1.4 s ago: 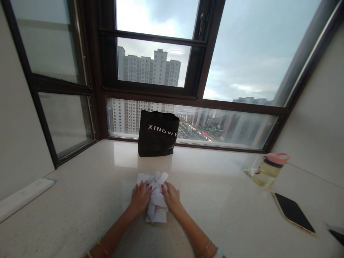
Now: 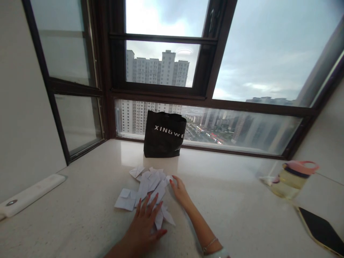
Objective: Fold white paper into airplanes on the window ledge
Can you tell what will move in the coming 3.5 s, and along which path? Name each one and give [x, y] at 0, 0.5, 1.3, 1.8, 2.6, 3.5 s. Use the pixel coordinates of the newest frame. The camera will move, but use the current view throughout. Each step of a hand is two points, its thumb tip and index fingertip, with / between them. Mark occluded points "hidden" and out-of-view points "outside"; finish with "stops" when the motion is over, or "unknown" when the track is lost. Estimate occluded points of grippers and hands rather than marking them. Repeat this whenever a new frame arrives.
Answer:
pile of folded white paper pieces: [149, 191] [144, 188] [124, 184] [124, 184] [124, 184] [147, 194]
left hand: [158, 224]/[159, 201] [170, 195]/[171, 185] [164, 194]/[165, 186] unknown
right hand: [172, 181]/[172, 178] [175, 184]/[175, 180] [169, 193]/[169, 184] [170, 194]/[168, 186] [169, 194]/[169, 186] [171, 188]/[170, 181]

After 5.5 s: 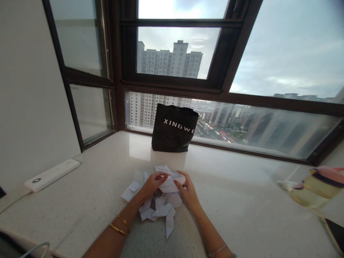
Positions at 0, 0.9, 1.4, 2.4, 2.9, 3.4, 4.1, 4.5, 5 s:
white paper boat: [173, 180] [177, 181] [174, 184] [177, 181] [183, 177] [182, 173] [186, 175] [185, 174] [179, 179]
folded white paper square: [131, 191] [131, 191] [131, 191] [131, 191] [131, 191] [131, 191] [131, 191] [155, 164] [158, 168]
left hand: [165, 175]/[167, 175] [160, 169]/[165, 175] [168, 180]/[170, 182] [170, 183]/[172, 181] [168, 180]/[169, 171] [163, 177]/[166, 177] [157, 177]/[154, 176] [150, 166]/[149, 163] [152, 173]/[147, 175]

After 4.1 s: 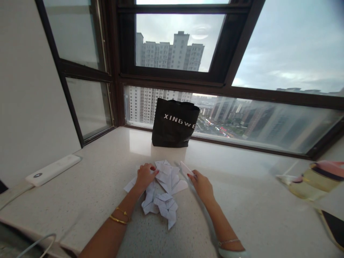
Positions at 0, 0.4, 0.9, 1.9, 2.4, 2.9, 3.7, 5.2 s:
white paper boat: [187, 170] [185, 169] [179, 174] [168, 178] [178, 166] [167, 169] [172, 174] [185, 172]
folded white paper square: [131, 185] [156, 158] [159, 163] [163, 156] [153, 163] stops
left hand: [157, 171]/[154, 171] [150, 161]/[149, 158] [153, 168]/[148, 170] [156, 161]/[155, 160] [150, 161]/[145, 155] [159, 167]/[162, 164] [167, 175]/[168, 176] [166, 173]/[168, 167]
right hand: [190, 175]/[190, 177] [188, 173]/[186, 172] [183, 177]/[183, 177] [170, 181]/[167, 180] [180, 174]/[176, 173] [174, 179]/[172, 180] [180, 183]/[177, 184] [187, 177]/[184, 175]

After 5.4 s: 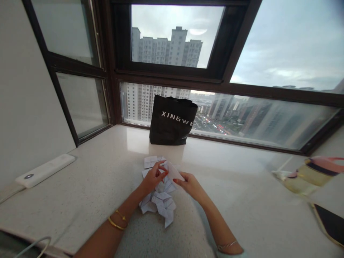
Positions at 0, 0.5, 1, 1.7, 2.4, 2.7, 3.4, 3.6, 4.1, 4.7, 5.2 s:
white paper boat: [174, 173] [173, 178] [170, 181] [195, 162] [203, 166] stops
white paper airplane: hidden hidden hidden [177, 184] [177, 184] [177, 184] [175, 182] [176, 178] [184, 167] [186, 165] [200, 163]
white paper airplane: hidden hidden hidden hidden hidden hidden hidden [171, 173] [169, 167] [163, 155] [173, 165]
left hand: [167, 172]/[166, 162] [168, 173]/[165, 175] [171, 184]/[165, 183] [162, 169]/[161, 170] [160, 169]/[159, 173] [160, 169]/[160, 173] [166, 180]/[171, 175] [164, 178]/[166, 172] [163, 172]/[166, 172] [158, 163]/[157, 164] [162, 170]/[164, 170]
right hand: [175, 181]/[172, 181] [176, 182]/[173, 182] [176, 181]/[173, 182] [201, 163]/[204, 168] [212, 166]/[219, 162] [184, 175]/[187, 169] [177, 178]/[181, 179] [181, 175]/[184, 176] [190, 171]/[191, 163] [191, 169]/[191, 165] [204, 169]/[204, 166]

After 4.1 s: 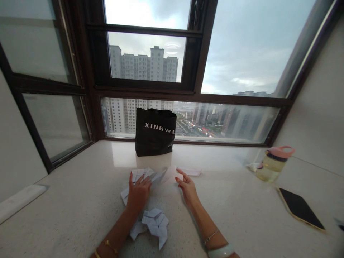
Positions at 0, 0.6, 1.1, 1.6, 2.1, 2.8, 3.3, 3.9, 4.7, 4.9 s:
white paper airplane: [170, 176] [170, 173] [182, 169] [165, 187] [160, 192] [169, 184] [165, 186] [159, 187] [162, 189] [162, 190]
white paper airplane: [156, 178] [148, 167] [158, 176] [161, 187] [159, 191] [171, 184] [168, 186] [162, 187] [163, 190] [163, 190]
white paper airplane: hidden [145, 188] [145, 188] [145, 188] [145, 188] [145, 188] [145, 187] [156, 180] [161, 187] [162, 188]
left hand: [149, 186]/[154, 184] [143, 177]/[143, 178] [147, 183]/[150, 183] [154, 189]/[153, 183] [154, 188]/[156, 180] [140, 177]/[140, 175] [148, 194]/[143, 181] [150, 182]/[152, 184] [160, 198]/[163, 198] [161, 198]/[164, 199]
right hand: [176, 178]/[177, 170] [176, 177]/[176, 172] [188, 174]/[188, 171] [175, 186]/[170, 189] [172, 192]/[164, 193] [172, 181]/[172, 182] [170, 184]/[170, 184] [166, 186]/[166, 186] [166, 191]/[166, 189] [166, 190]/[165, 187]

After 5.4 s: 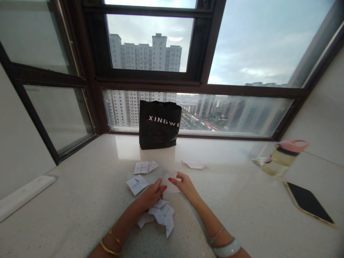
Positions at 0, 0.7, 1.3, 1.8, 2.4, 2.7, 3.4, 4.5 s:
white paper airplane: [171, 182] [201, 177] [197, 175] stops
white paper airplane: [171, 182] [202, 176] stops
white paper airplane: [171, 182] [202, 175] stops
folded white paper square: [141, 168] [141, 168] [141, 168] [141, 168] [141, 168] [142, 168] [150, 167] [158, 175]
folded white paper square: [137, 185] [137, 185] [137, 185] [141, 183] [146, 180] [160, 177] [168, 172] [160, 178]
left hand: [166, 187]/[167, 187] [161, 180]/[163, 176] [153, 177]/[157, 172] [142, 171]/[144, 166] [144, 170]/[141, 164] [152, 169]/[150, 164] [149, 166]/[146, 165] [157, 173]/[156, 173]
right hand: [170, 179]/[169, 180] [205, 173]/[207, 179] [192, 170]/[195, 161] [163, 189]/[166, 189] [165, 181]/[163, 179] [166, 179]/[167, 184] [173, 174]/[174, 178] [164, 182]/[167, 183]

